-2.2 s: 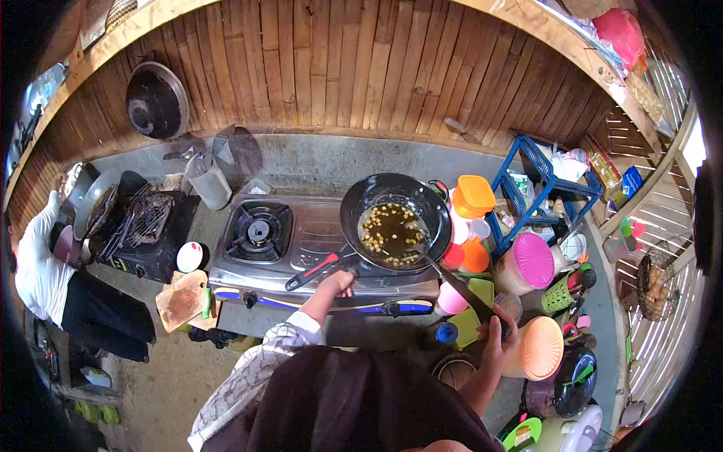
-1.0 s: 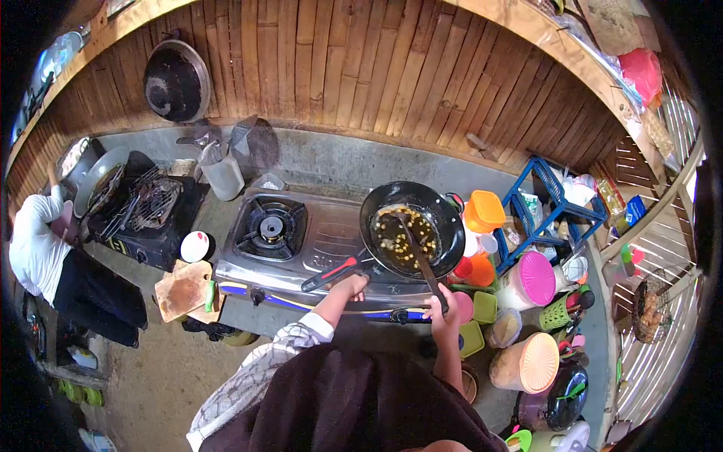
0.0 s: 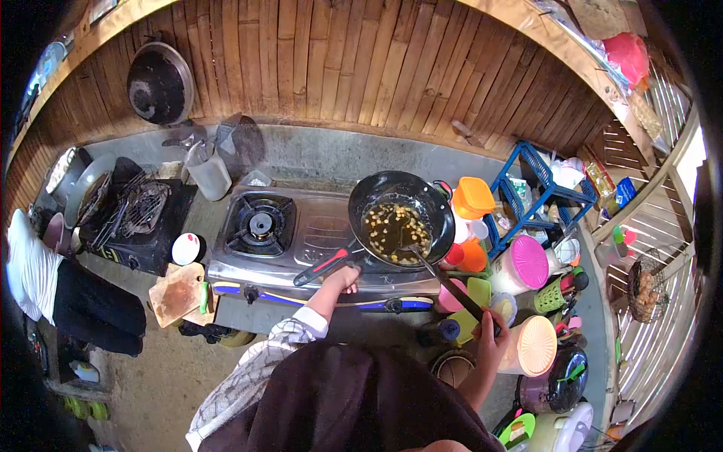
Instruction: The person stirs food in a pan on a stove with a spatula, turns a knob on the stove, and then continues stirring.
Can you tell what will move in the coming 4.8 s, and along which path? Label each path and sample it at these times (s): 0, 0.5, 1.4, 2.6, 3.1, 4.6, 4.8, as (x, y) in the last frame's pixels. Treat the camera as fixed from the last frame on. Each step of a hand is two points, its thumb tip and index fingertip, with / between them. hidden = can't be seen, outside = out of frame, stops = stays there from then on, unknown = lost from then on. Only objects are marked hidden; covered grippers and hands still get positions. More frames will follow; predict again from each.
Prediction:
metal spatula with long dark handle: (452, 288) (465, 293) (427, 253) (466, 292) (460, 283) (445, 272) (458, 285)
right hand: (488, 311)/(484, 307) (500, 320)/(496, 315) (435, 284)/(438, 273) (512, 316)/(503, 316) (498, 308)/(492, 308) (472, 300)/(473, 293) (489, 312)/(486, 308)

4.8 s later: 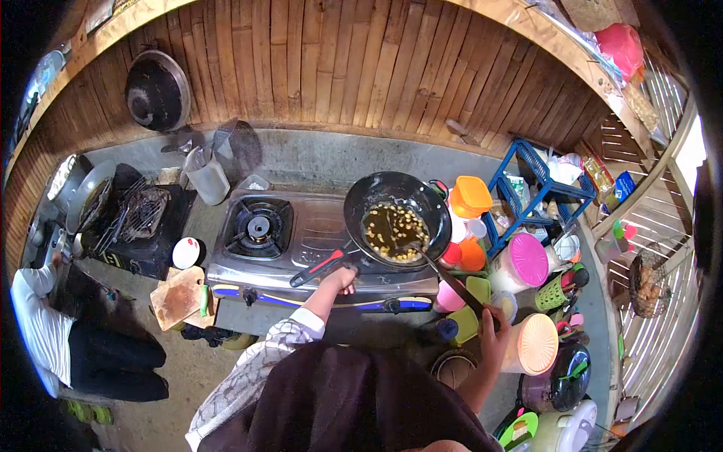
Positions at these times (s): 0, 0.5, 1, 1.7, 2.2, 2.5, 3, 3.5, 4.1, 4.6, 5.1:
metal spatula with long dark handle: (454, 284) (471, 294) (456, 289) (417, 258) (448, 266) (448, 271) (445, 272) stops
right hand: (486, 311)/(483, 307) (506, 323)/(503, 320) (489, 318)/(487, 314) (444, 288)/(442, 280) (478, 299)/(471, 297) (477, 303)/(471, 302) (473, 304)/(468, 301) (468, 303)/(463, 300) stops

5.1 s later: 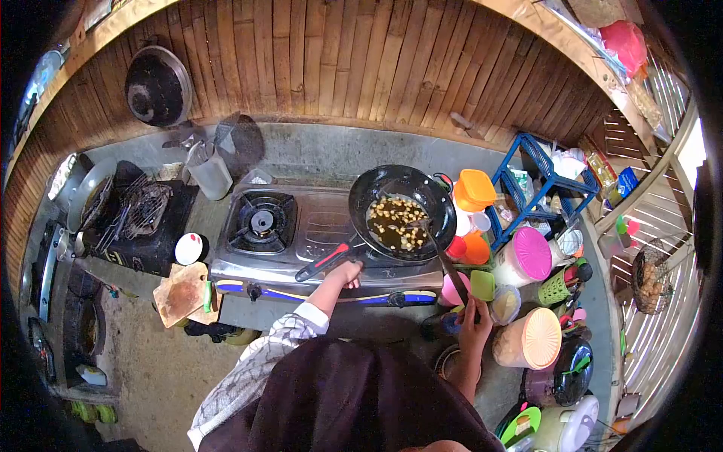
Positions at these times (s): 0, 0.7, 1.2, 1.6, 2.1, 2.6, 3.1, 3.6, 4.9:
metal spatula with long dark handle: (447, 266) (447, 269) (443, 269) (444, 277) (436, 266) (424, 233) (417, 242) (448, 273) (421, 250)
right hand: (472, 299)/(468, 294) (468, 297)/(464, 295) (470, 305)/(467, 302) (470, 309)/(467, 306) (458, 298)/(456, 293) (435, 255)/(438, 248) (445, 266)/(441, 261) (487, 293)/(480, 290) (442, 286)/(442, 274)

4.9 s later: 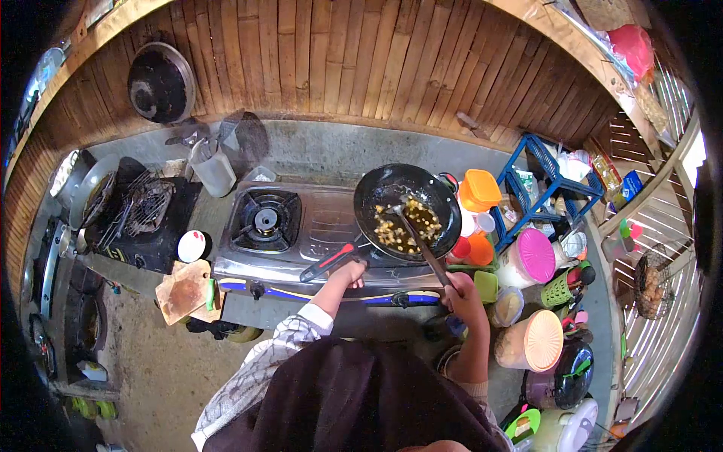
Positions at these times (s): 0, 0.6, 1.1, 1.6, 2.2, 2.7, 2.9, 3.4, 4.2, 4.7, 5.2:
metal spatula with long dark handle: (426, 251) (464, 274) (471, 262) (448, 231) (459, 249) (478, 272) (484, 276) (458, 258) (456, 241) (462, 272) (455, 262)
right hand: (446, 288)/(447, 275) (497, 308)/(501, 290) (503, 287)/(504, 273) (468, 259)/(472, 244) (483, 276)/(485, 260) (513, 300)/(513, 283) (516, 302)/(516, 286) (491, 288)/(491, 271) (485, 277)/(488, 263) (489, 300)/(491, 285) (482, 295)/(485, 280)

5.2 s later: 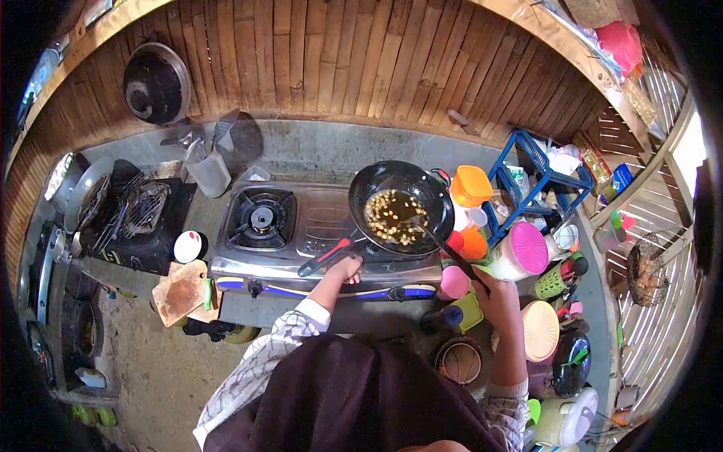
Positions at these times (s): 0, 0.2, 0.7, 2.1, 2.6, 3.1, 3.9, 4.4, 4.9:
metal spatula with long dark handle: (450, 252) (445, 251) (436, 253) (438, 242) (435, 240) (436, 239) (440, 226) (442, 230) (465, 259)
right hand: (477, 284)/(480, 269) (472, 281)/(474, 268) (464, 284)/(463, 268) (458, 270)/(459, 255) (458, 269)/(458, 256) (458, 265)/(459, 252) (454, 248)/(457, 236) (458, 253)/(460, 242) (489, 286)/(491, 271)

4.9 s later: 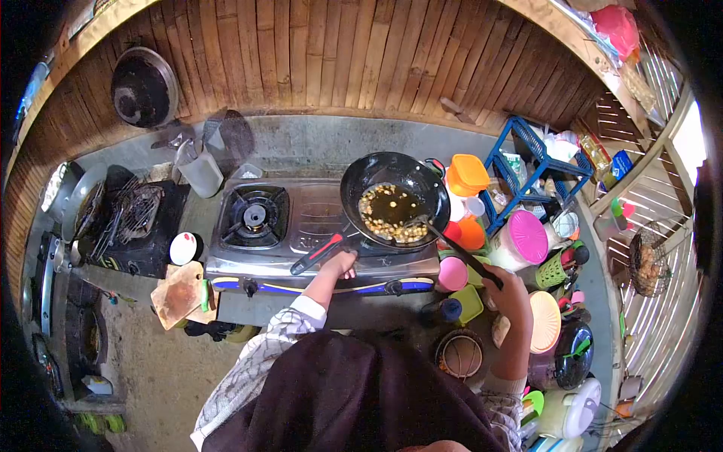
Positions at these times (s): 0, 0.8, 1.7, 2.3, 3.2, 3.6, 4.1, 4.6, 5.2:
metal spatula with long dark handle: (461, 252) (468, 268) (411, 222) (420, 203) (454, 262) (470, 268) (448, 263) (411, 232) (430, 224)
right hand: (486, 279)/(489, 264) (498, 298)/(500, 283) (428, 258)/(432, 245) (431, 237)/(437, 225) (478, 295)/(481, 282) (500, 299)/(501, 284) (477, 293)/(478, 278) (429, 262)/(432, 249) (443, 258)/(447, 247)

